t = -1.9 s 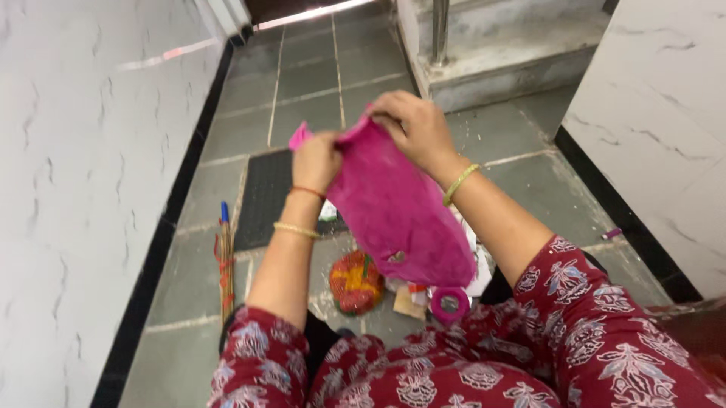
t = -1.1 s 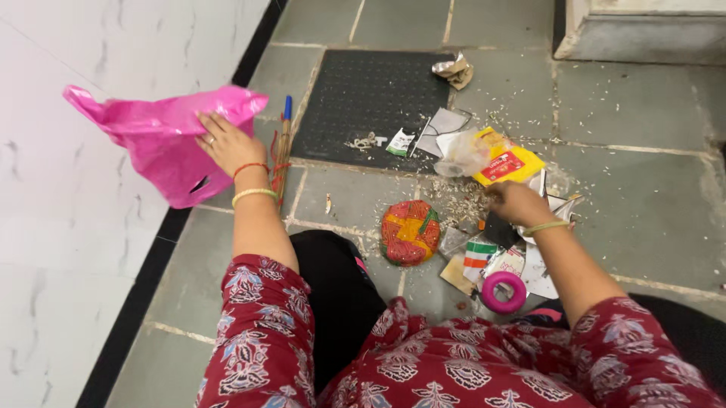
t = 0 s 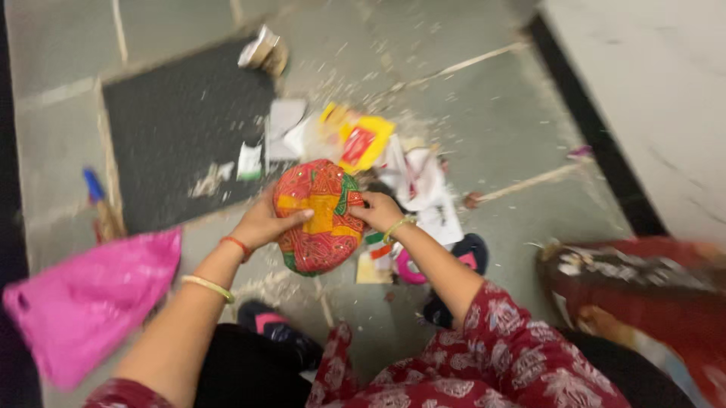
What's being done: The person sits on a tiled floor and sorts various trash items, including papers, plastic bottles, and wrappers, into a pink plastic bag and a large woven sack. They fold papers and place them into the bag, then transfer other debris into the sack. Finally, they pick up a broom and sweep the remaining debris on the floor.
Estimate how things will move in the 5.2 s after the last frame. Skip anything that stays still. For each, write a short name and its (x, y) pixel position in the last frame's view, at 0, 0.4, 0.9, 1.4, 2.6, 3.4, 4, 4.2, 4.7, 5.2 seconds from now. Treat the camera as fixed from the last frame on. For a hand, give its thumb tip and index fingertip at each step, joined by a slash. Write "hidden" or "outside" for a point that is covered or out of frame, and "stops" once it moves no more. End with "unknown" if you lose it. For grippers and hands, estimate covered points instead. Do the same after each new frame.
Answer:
round red and yellow cloth bundle: (319, 215) (676, 351) hidden hidden outside outside hidden hidden hidden hidden
large red and yellow woven sack: (647, 300) (647, 300) (647, 300) outside outside outside outside outside outside (721, 345)
left hand: (305, 212)/(292, 186) (464, 164)/(446, 123) outside outside outside outside outside outside outside (629, 250)/(666, 233)
right hand: (352, 210)/(355, 200) (460, 252)/(548, 140) outside outside outside (636, 381)/(631, 377) outside (651, 365)/(646, 356) outside/(718, 364) outside

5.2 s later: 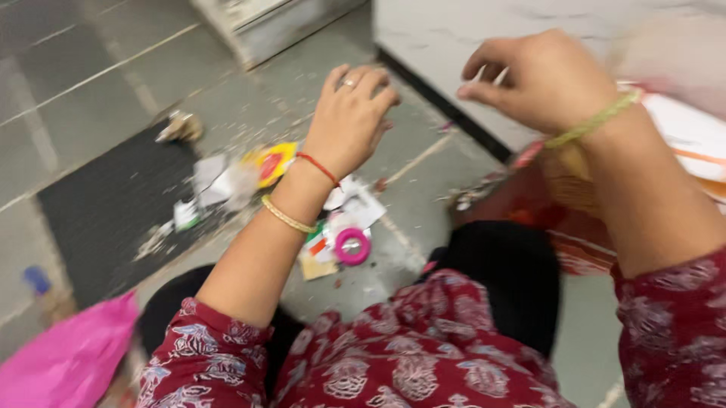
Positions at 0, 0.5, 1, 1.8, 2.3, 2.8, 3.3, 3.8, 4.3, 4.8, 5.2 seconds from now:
large red and yellow woven sack: (579, 193) (579, 193) (579, 193) (579, 193) (579, 193) (631, 195) (644, 203) (633, 194) (492, 198) stops
bunch of white and black papers: (311, 193) (311, 193) (310, 207) (340, 119) outside outside (669, 221) (634, 160) hidden hidden hidden
left hand: (387, 128)/(392, 107) (277, 213)/(264, 195) (300, 213)/(292, 214) (288, 125)/(295, 127) (449, 70)/(444, 64) (659, 120)/(665, 71) (619, 154)/(638, 105) (618, 143)/(626, 86) (510, 105)/(497, 63) (274, 186)/(261, 174) (278, 224)/(258, 208)
right hand: (460, 103)/(471, 82) (344, 217)/(340, 182) (324, 228)/(317, 186) (360, 128)/(368, 107) outside outside (611, 214)/(589, 173) (590, 180)/(573, 165) (614, 87)/(591, 44) (362, 185)/(358, 153) (394, 248)/(391, 209)

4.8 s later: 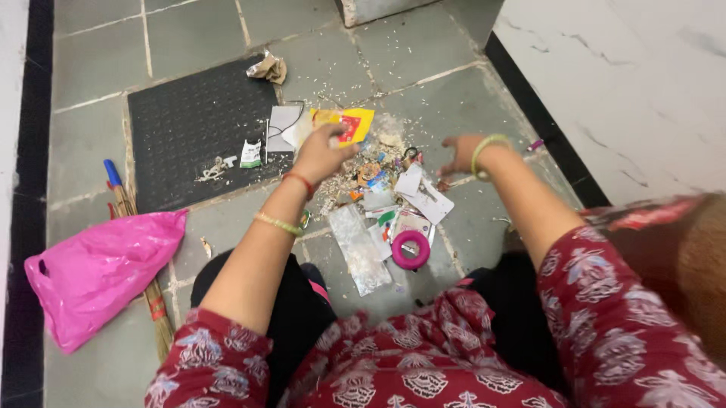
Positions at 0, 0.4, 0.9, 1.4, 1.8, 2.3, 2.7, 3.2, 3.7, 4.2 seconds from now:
yellow and red food packet: (345, 125) (345, 125) (345, 121) (340, 123) (338, 115) (331, 153) (369, 173) (370, 183) (368, 184) (373, 162)
pink plastic ring: (410, 249) (410, 249) (420, 214) (416, 199) (430, 193) (401, 200) (405, 210) (392, 211) (389, 210) (399, 192)
left hand: (358, 148)/(348, 130) (341, 181)/(326, 159) (346, 149)/(354, 125) (342, 152)/(348, 139) (359, 133)/(338, 96) (329, 161)/(323, 152) (370, 182)/(367, 170) (392, 210)/(381, 185) (389, 206)/(383, 185) (401, 181)/(393, 154)
right hand: (443, 176)/(449, 140) (442, 245)/(453, 205) (421, 215)/(435, 169) (412, 201)/(439, 177) (426, 193)/(430, 188) (407, 201)/(386, 156) (408, 206)/(402, 174) (396, 201)/(392, 181) (390, 204)/(402, 161) (404, 184)/(406, 169)

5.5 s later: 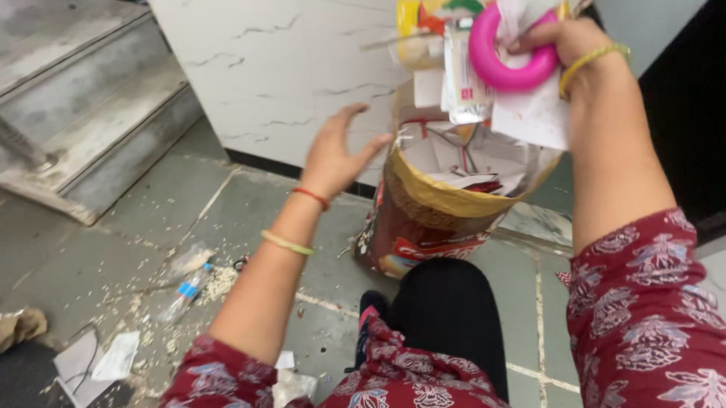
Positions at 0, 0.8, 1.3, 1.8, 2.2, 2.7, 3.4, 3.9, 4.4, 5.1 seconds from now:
large red and yellow woven sack: (454, 187) (449, 201) (452, 194) (446, 189) (446, 194) (441, 188) (414, 233) stops
yellow and red food packet: (422, 25) (404, 159) (408, 162) (402, 170) (396, 168) hidden hidden hidden hidden hidden
pink plastic ring: (513, 48) (453, 175) (451, 191) (464, 214) (442, 202) (442, 202) (442, 202) hidden hidden hidden
clear plastic wrapper: (293, 385) (293, 385) (293, 385) (293, 385) (293, 385) (293, 385) (293, 385) (293, 385) (300, 385) (309, 241)
left hand: (387, 139)/(362, 107) (389, 141)/(372, 113) (380, 116)/(379, 113) (385, 121)/(386, 106) (378, 121)/(375, 102) (379, 119)/(383, 94) (278, 222)/(262, 209) (202, 343)/(185, 341) (173, 363)/(160, 364) (198, 335)/(176, 321)
right hand: (516, 48)/(513, 39) (460, 193)/(429, 154) (455, 205)/(423, 162) (435, 210)/(411, 167) (390, 150)/(390, 141) (385, 178)/(384, 172) (321, 200)/(311, 183) (291, 353)/(293, 314) (283, 376)/(276, 366) (320, 252)/(315, 234)

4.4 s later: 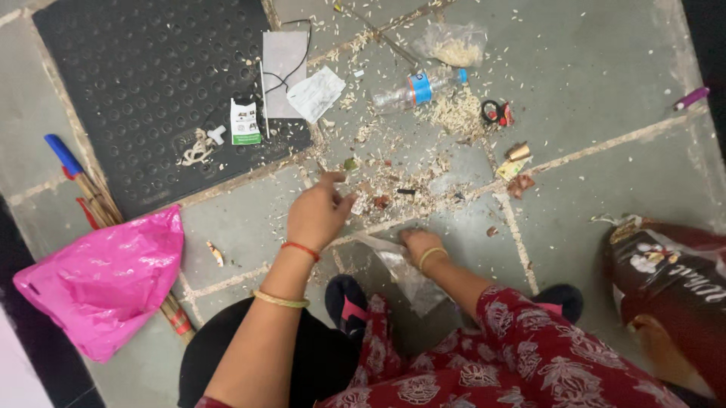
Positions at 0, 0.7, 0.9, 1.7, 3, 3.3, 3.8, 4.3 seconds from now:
clear plastic bottle with blue label: (420, 90) (420, 90) (420, 104) (285, 84) (399, 160) (394, 164) (410, 157) (441, 170)
clear plastic wrapper: (408, 270) (551, 152) (469, 168) (452, 63) (436, 153) (443, 167) (428, 168) (457, 168)
small green and white carton: (244, 121) (244, 121) (244, 121) (235, 100) (335, 158) (341, 164) (386, 191) (418, 210)
grey paper sheet: (284, 73) (284, 73) (284, 73) (284, 73) (361, 103) (377, 109) (400, 109) (423, 133)
small clear bag of grains: (453, 45) (453, 45) (453, 45) (425, 83) (408, 135) (421, 151) (437, 129) (471, 140)
left hand: (353, 199)/(341, 182) (377, 155)/(372, 121) (404, 121)/(405, 90) (292, 127)/(268, 87) (393, 187)/(375, 147) (397, 190)/(367, 142) (411, 191)/(398, 141) (443, 205)/(423, 160)
right hand: (404, 251)/(405, 235) (547, 179)/(568, 153) (481, 173)/(485, 160) (467, 100)/(433, 71) (432, 154)/(443, 131) (434, 164)/(452, 144) (422, 149)/(419, 155) (434, 172)/(432, 170)

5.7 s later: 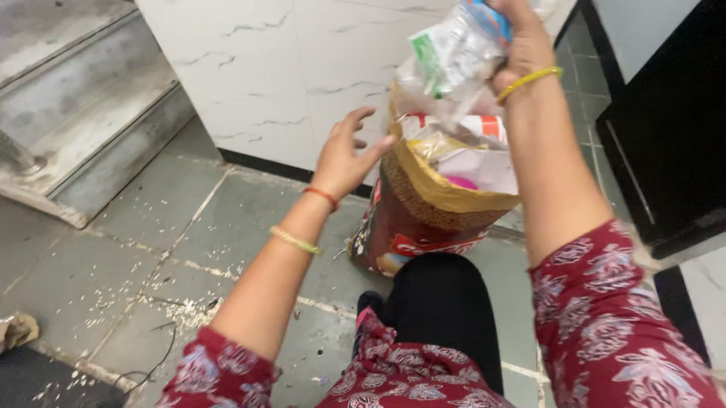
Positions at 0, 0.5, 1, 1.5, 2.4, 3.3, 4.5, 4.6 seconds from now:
large red and yellow woven sack: (437, 193) (452, 198) (454, 191) (446, 192) (443, 192) (436, 189) (452, 199) (451, 197)
clear plastic bottle with blue label: (476, 28) (456, 110) hidden hidden hidden hidden hidden hidden
clear plastic wrapper: (454, 79) (469, 92) hidden hidden hidden hidden hidden hidden
small green and white carton: (431, 59) hidden hidden hidden (422, 140) hidden hidden hidden
left hand: (391, 144)/(371, 114) (401, 131)/(397, 109) (405, 145)/(397, 99) (388, 149)/(379, 106) (391, 148)/(380, 106) (304, 178)/(285, 158) (322, 244)/(320, 234) (315, 245)/(315, 235)
right hand: (493, 5)/(488, 5) (459, 131)/(468, 98) (424, 180)/(419, 170) (415, 165)/(394, 143) (420, 174)/(412, 164) (371, 171)/(380, 125) (389, 131)/(398, 120) (391, 129)/(401, 107)

